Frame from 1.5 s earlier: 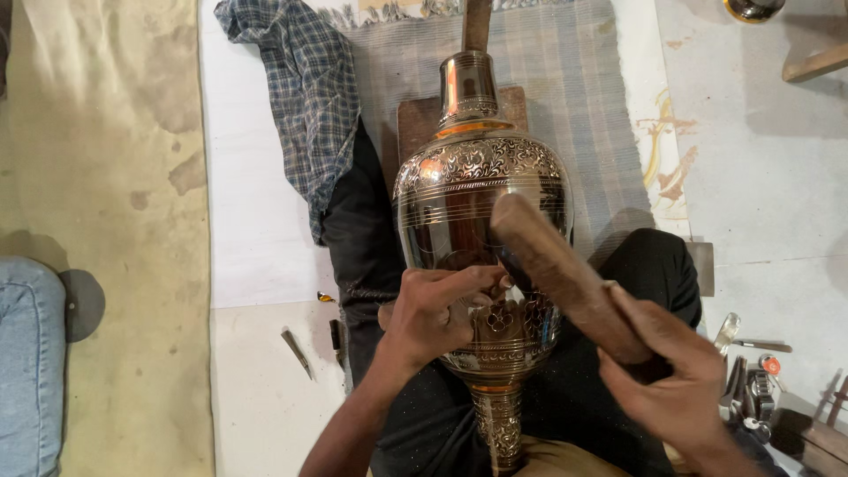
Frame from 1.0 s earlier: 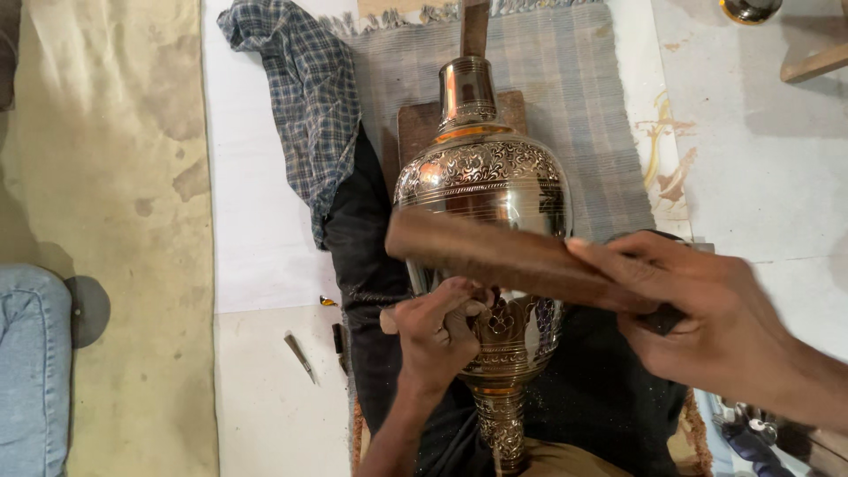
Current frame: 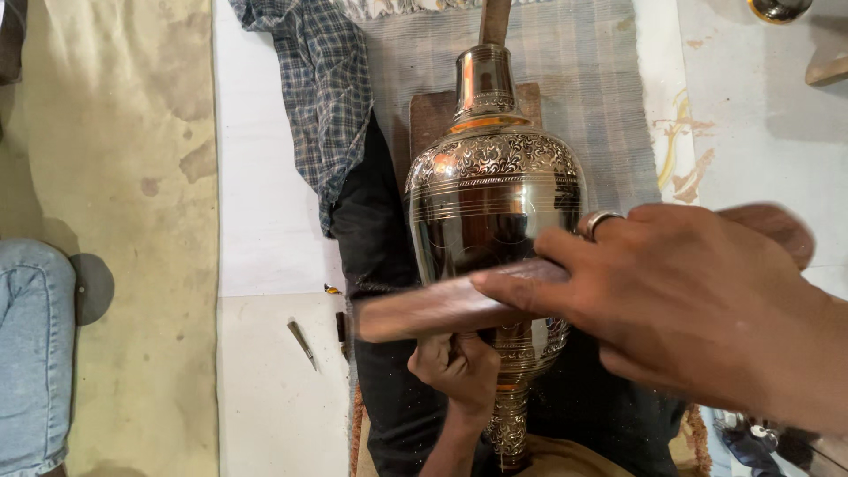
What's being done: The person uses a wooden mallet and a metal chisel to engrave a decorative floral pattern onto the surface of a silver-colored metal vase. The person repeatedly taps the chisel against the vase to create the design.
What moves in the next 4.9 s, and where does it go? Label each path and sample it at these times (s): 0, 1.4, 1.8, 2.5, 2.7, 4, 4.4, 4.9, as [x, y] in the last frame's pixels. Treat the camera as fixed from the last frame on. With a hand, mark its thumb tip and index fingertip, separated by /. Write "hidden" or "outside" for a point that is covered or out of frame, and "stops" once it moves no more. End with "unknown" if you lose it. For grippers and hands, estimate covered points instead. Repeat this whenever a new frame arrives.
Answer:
wooden mallet stick: [570, 281] [600, 369] [614, 357] [558, 277] [515, 263] [505, 279] [542, 271] [701, 317]
small metal engraving chisel: hidden hidden [473, 295] [487, 302] [472, 299] hidden hidden [539, 312]
left hand: [459, 322]/[452, 296] [506, 333]/[547, 327] [483, 298]/[490, 287] [468, 293]/[482, 287] [456, 304]/[461, 280] [463, 317]/[473, 301] [479, 313]/[494, 297] [498, 315]/[551, 294]
right hand: [602, 338]/[478, 272] [625, 416]/[641, 377] [601, 405]/[636, 361] [648, 326]/[580, 244] [634, 303]/[534, 238] [555, 291]/[453, 250] [646, 323]/[578, 247] [665, 394]/[647, 345]

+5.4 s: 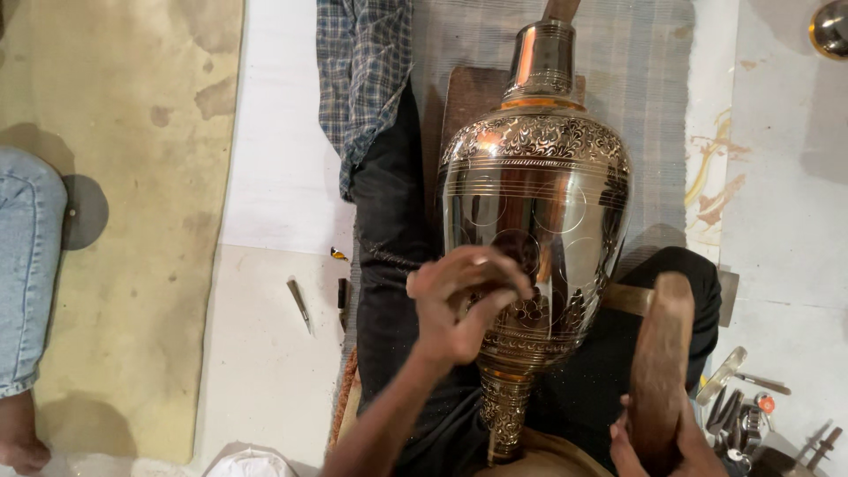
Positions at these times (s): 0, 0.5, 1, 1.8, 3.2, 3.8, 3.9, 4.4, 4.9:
wooden mallet stick: [660, 374] [551, 286] [542, 270] [681, 321] [651, 378] [580, 288] [557, 278] [529, 291] [600, 326]
small metal engraving chisel: [488, 276] [487, 302] [495, 305] [539, 300] [575, 328] [510, 297] [507, 302] hidden hidden
left hand: [512, 282]/[522, 270] [483, 303]/[483, 282] [480, 315]/[490, 299] [523, 315]/[546, 279] [529, 301]/[595, 318] [502, 295]/[504, 276] [500, 297]/[498, 286] [486, 317]/[503, 306] [506, 315]/[549, 301]
right hand: [626, 401]/[676, 352] [621, 347]/[586, 266] [643, 316]/[531, 248] [619, 381]/[624, 349] [612, 388]/[629, 396] [626, 349]/[627, 295] [621, 342]/[616, 275] [645, 352]/[639, 312] [647, 380]/[647, 332]

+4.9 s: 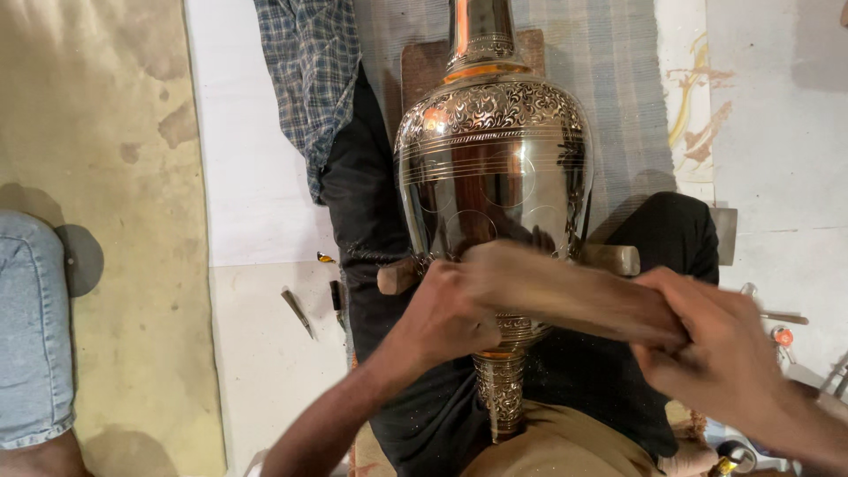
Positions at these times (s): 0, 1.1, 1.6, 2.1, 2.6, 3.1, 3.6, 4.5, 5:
wooden mallet stick: [583, 298] [604, 328] [663, 371] [599, 338] [569, 276] [533, 297] [580, 291] [581, 345] [602, 334]
small metal engraving chisel: hidden [575, 295] [566, 322] [530, 307] [495, 292] hidden hidden hidden [567, 312]
left hand: [483, 304]/[522, 283] [520, 302]/[581, 280] [523, 293]/[584, 311] [502, 294]/[562, 295] [481, 293]/[490, 275] [475, 310]/[483, 297] [481, 308]/[505, 289] [516, 302]/[573, 299] [507, 286]/[588, 303]
right hand: [638, 346]/[630, 296] [571, 366]/[589, 347] [595, 368]/[610, 368] [615, 377]/[632, 350] [620, 341]/[624, 302] [619, 323]/[596, 274] [655, 329]/[637, 299] [581, 386]/[594, 370] [576, 377]/[590, 358]

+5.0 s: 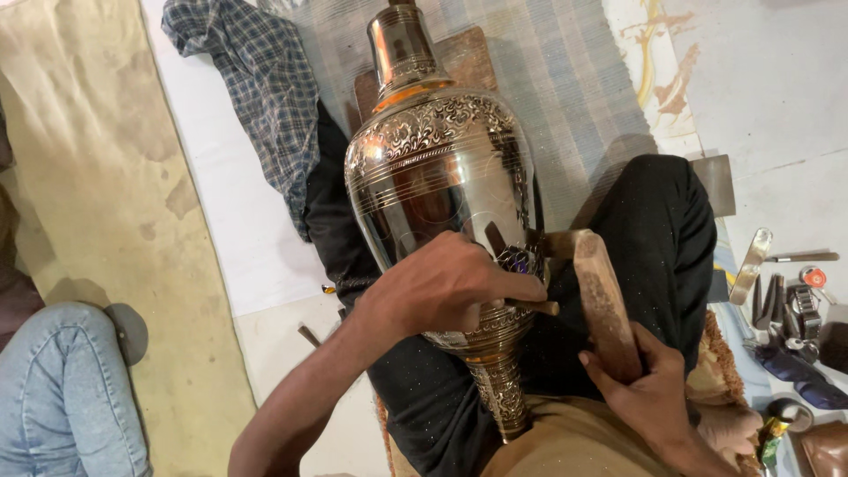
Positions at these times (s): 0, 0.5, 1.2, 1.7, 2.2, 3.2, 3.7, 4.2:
wooden mallet stick: [608, 311] [618, 291] [523, 270] [520, 290] [562, 277] [578, 301] [593, 311] [561, 268]
small metal engraving chisel: [533, 306] [522, 294] [446, 313] hidden hidden [533, 276] hidden hidden
left hand: [470, 290]/[552, 293] [465, 301]/[516, 282] [443, 308]/[434, 289] [448, 322]/[446, 300] [456, 313]/[479, 285] [477, 283]/[533, 263] [479, 289]/[541, 280] [460, 300]/[486, 283]
right hand: [587, 361]/[600, 338] [617, 337]/[627, 314] [612, 310]/[571, 256] [585, 323]/[554, 258] [636, 307]/[605, 264] [566, 352]/[578, 336] [606, 348]/[619, 329] [624, 312]/[612, 275]

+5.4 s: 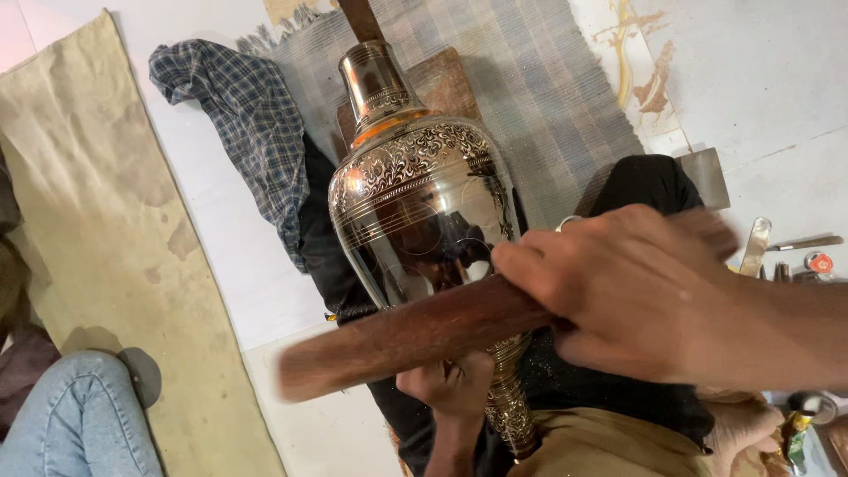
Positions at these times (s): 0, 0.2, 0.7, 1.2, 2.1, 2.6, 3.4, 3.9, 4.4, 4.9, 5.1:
wooden mallet stick: [504, 307] [508, 296] [565, 296] [592, 292] [633, 327] [571, 247] [528, 282] [531, 292] [558, 278] [582, 286] [586, 318]
small metal engraving chisel: hidden hidden hidden [481, 289] [527, 312] [476, 292] hidden hidden hidden [500, 285] [508, 292]
left hand: [457, 321]/[453, 309] [459, 319]/[469, 304] [467, 338]/[479, 317] [473, 299]/[491, 281] [468, 296]/[531, 295] [440, 314]/[469, 280] [435, 325]/[416, 310] [452, 324]/[452, 325] [454, 318]/[462, 304] [451, 298]/[500, 270] [448, 297]/[517, 279]
right hand: [572, 321]/[535, 277] [593, 314]/[550, 265] [624, 327]/[605, 281] [579, 350]/[583, 320] [595, 349]/[601, 344] [621, 322]/[627, 290] [588, 312]/[543, 251] [580, 331]/[535, 247] [635, 303]/[615, 275] [570, 349]/[579, 332] [580, 369]/[598, 356]

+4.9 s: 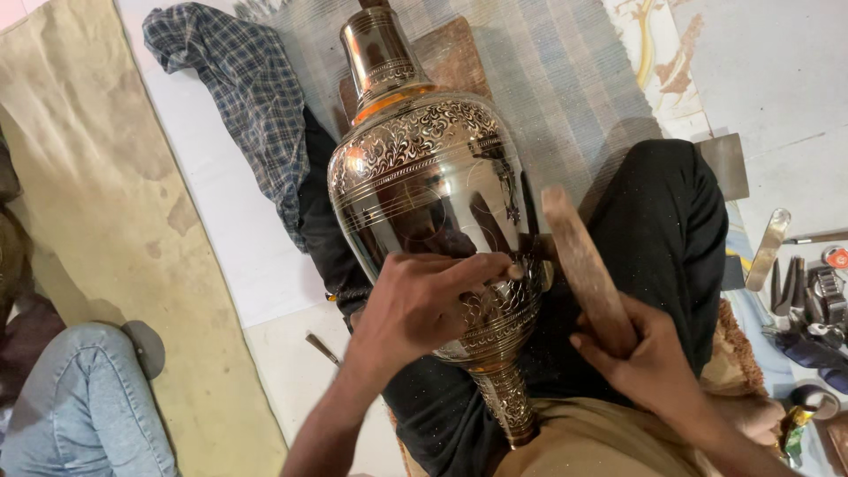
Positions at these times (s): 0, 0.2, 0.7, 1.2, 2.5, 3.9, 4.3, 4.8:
wooden mallet stick: [590, 276] [591, 308] [642, 246] [568, 255] [556, 271] [563, 253] [546, 264] [617, 297]
small metal engraving chisel: [506, 276] [514, 283] [499, 278] hidden hidden hidden hidden [414, 297]
left hand: [454, 288]/[507, 260] [452, 286]/[524, 270] [451, 293]/[494, 264] [437, 324]/[421, 283] [442, 304]/[468, 284] [438, 312]/[449, 277] [432, 322]/[430, 292] [437, 303]/[419, 286]
right hand: [575, 340]/[585, 322] [583, 359]/[602, 346] [627, 317]/[633, 297] [634, 285]/[617, 250] [655, 317]/[641, 285] [645, 295]/[631, 256] [595, 294]/[574, 250] [584, 367]/[597, 300]

